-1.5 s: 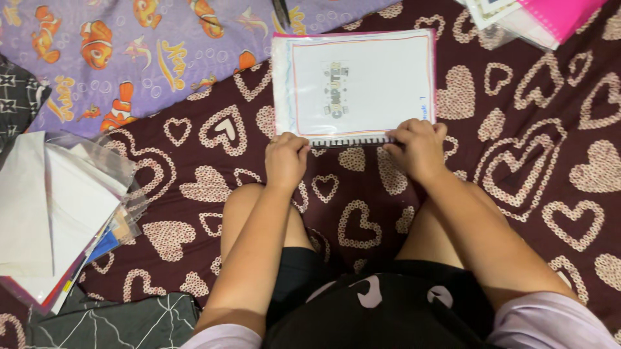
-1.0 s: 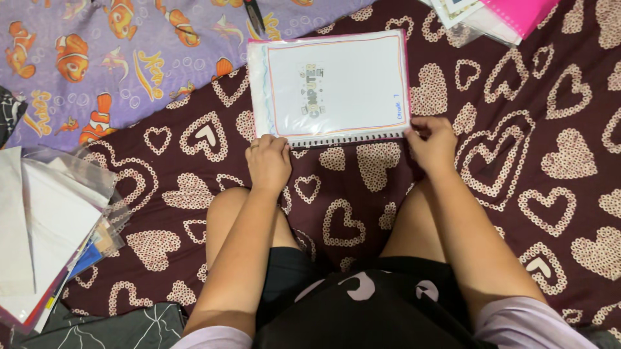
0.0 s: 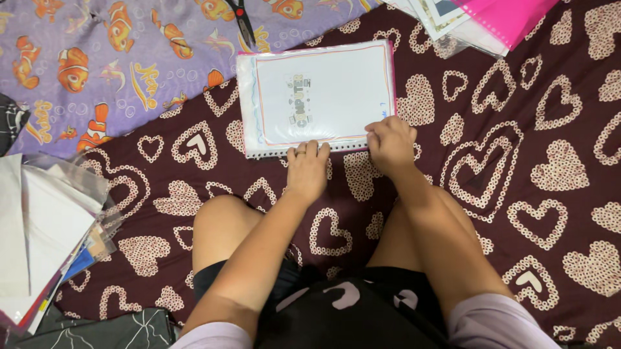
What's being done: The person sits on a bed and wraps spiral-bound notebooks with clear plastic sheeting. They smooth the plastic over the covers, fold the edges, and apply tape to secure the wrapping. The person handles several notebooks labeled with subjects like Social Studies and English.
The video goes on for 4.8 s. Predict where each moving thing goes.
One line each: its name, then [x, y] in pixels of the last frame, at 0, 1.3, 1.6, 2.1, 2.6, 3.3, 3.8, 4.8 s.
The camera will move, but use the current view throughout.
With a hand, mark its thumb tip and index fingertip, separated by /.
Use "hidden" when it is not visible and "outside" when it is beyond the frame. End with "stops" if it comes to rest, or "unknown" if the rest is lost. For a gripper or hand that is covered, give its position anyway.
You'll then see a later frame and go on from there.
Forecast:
English title sheet in clear plastic sleeve: hidden hidden hidden hidden hidden [406, 18] [423, 15] [373, 131]
pink spiral-bound notebook with Computer page: [316, 99] [316, 108] [316, 108] [317, 104] [318, 102] [319, 111] stops
stack of printed sheets with bright pink cover: [495, 19] [495, 19] [495, 19] [495, 19] [495, 19] [495, 19] outside outside
left hand: [322, 164]/[325, 146] [276, 164]/[259, 157] [256, 156]/[246, 152] [252, 151]/[250, 154] [255, 149]/[249, 154] [364, 141]/[362, 122] [382, 1]/outside [338, 163]/[335, 151]
right hand: [370, 137]/[368, 131] [352, 158]/[366, 146] [365, 152]/[387, 143] [393, 139]/[406, 139] [394, 138]/[404, 138] [441, 67]/[460, 36] [482, 15]/[486, 23] [416, 146]/[410, 143]

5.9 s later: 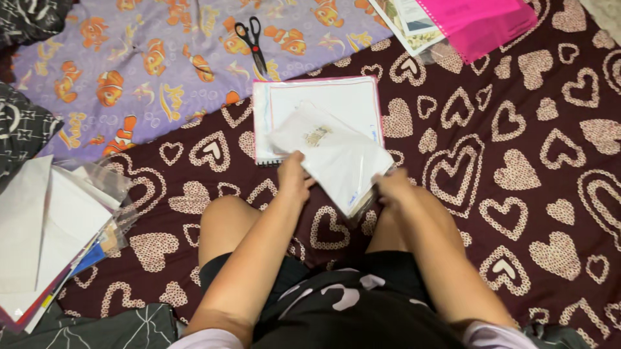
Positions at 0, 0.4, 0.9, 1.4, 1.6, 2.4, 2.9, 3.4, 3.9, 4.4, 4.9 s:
English title sheet in clear plastic sleeve: [332, 155] [328, 153] [331, 146] [393, 101] [373, 116] [318, 115] [321, 114] [353, 114] [376, 123] [389, 116] [323, 140]
left hand: [301, 153]/[302, 153] [275, 139]/[272, 139] [285, 119]/[281, 112] [406, 67]/[396, 58] [361, 76]/[359, 76] [260, 139]/[257, 141] [275, 117]/[271, 114] [365, 131]/[354, 129] [385, 118]/[367, 123] [393, 107]/[387, 98] [274, 142]/[276, 136]
right hand: [373, 176]/[383, 177] [373, 188]/[371, 183] [372, 172]/[369, 176] [400, 136]/[389, 149] [393, 153]/[385, 153] [377, 141]/[382, 138] [388, 142]/[389, 143] [354, 102]/[356, 101] [393, 82]/[393, 86] [384, 91]/[383, 88] [390, 178]/[394, 185]

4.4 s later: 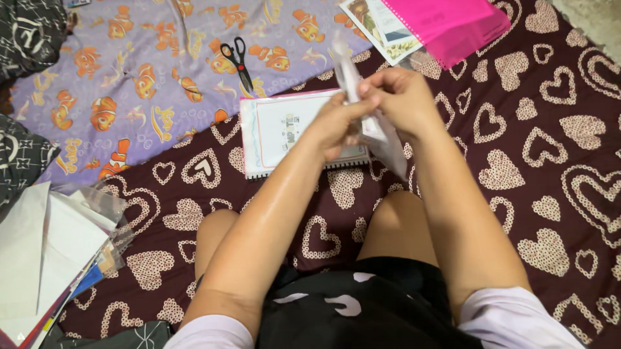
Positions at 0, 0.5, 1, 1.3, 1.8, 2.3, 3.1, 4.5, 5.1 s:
English title sheet in clear plastic sleeve: [370, 114] [314, 141] [310, 131] [305, 122] [304, 119] [306, 122] stops
left hand: [372, 105]/[368, 97] [266, 144]/[268, 138] [257, 155]/[253, 151] [253, 150]/[249, 152] [248, 161]/[247, 159] [249, 165]/[246, 160] [249, 171]/[246, 165] stops
right hand: [363, 90]/[362, 87] [381, 174]/[387, 181] [371, 151]/[376, 153] [369, 148]/[370, 148] [368, 148]/[370, 150] [373, 152]/[373, 153] [376, 158]/[378, 159] [376, 154]/[376, 156] [376, 153]/[376, 157]

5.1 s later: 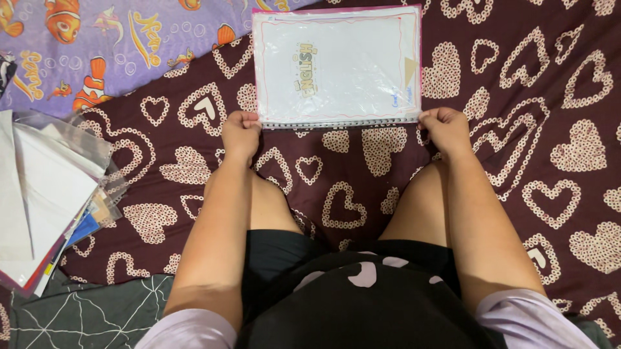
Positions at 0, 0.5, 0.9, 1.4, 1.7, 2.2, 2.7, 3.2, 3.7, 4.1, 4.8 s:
left hand: [259, 124]/[256, 116] [259, 122]/[255, 119] [283, 126]/[283, 122] [294, 131]/[292, 128] [294, 131]/[292, 123] [307, 132]/[309, 129] [307, 133]/[308, 129] [287, 132]/[286, 130] stops
right hand: [422, 115]/[420, 120] [423, 115]/[423, 120] [422, 116]/[422, 119] [423, 112]/[422, 117] [424, 113]/[429, 114] [335, 132]/[341, 131] [336, 129]/[339, 127] [341, 129]/[344, 121] [306, 132]/[310, 129] [307, 132]/[310, 127] [307, 133]/[302, 125]

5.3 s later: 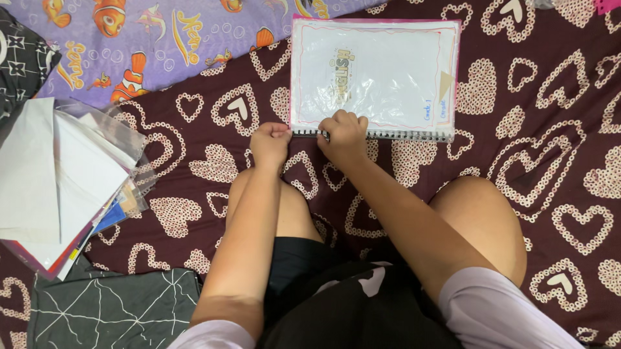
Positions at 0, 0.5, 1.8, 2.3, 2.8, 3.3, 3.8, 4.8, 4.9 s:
left hand: [289, 131]/[286, 129] [291, 126]/[290, 120] [325, 140]/[335, 138] [326, 142]/[336, 139] [329, 146]/[336, 140] [327, 143]/[337, 135] [332, 147]/[336, 141] [342, 140]/[337, 135] [341, 140]/[336, 136]
right hand: [320, 137]/[322, 130] [319, 139]/[321, 129] [444, 140]/[446, 141] [448, 139]/[452, 141] [451, 134]/[454, 137] [454, 131]/[454, 135] [449, 134]/[452, 136] stops

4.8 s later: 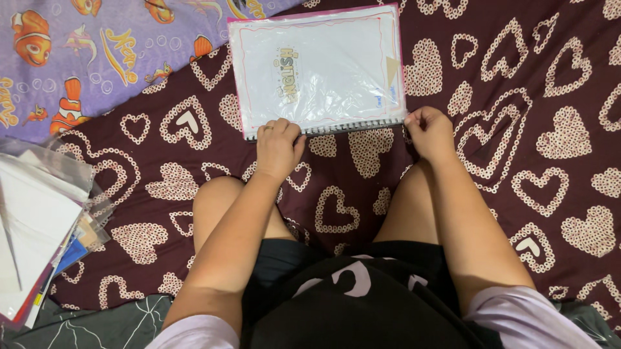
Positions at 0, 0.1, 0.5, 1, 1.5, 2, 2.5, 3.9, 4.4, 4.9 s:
left hand: [303, 138]/[297, 134] [302, 138]/[297, 135] [300, 138]/[295, 138] [301, 137]/[296, 137] [301, 137]/[295, 132] [300, 138]/[293, 118] [300, 138]/[293, 117] [347, 132]/[346, 121] [343, 130]/[342, 117] [362, 138]/[367, 119]
right hand: [407, 119]/[411, 122] [407, 121]/[410, 124] [411, 131]/[411, 133] [407, 126]/[409, 128] [406, 119]/[411, 121] [389, 117]/[388, 106] [382, 111]/[382, 97] [401, 122]/[402, 126] stops

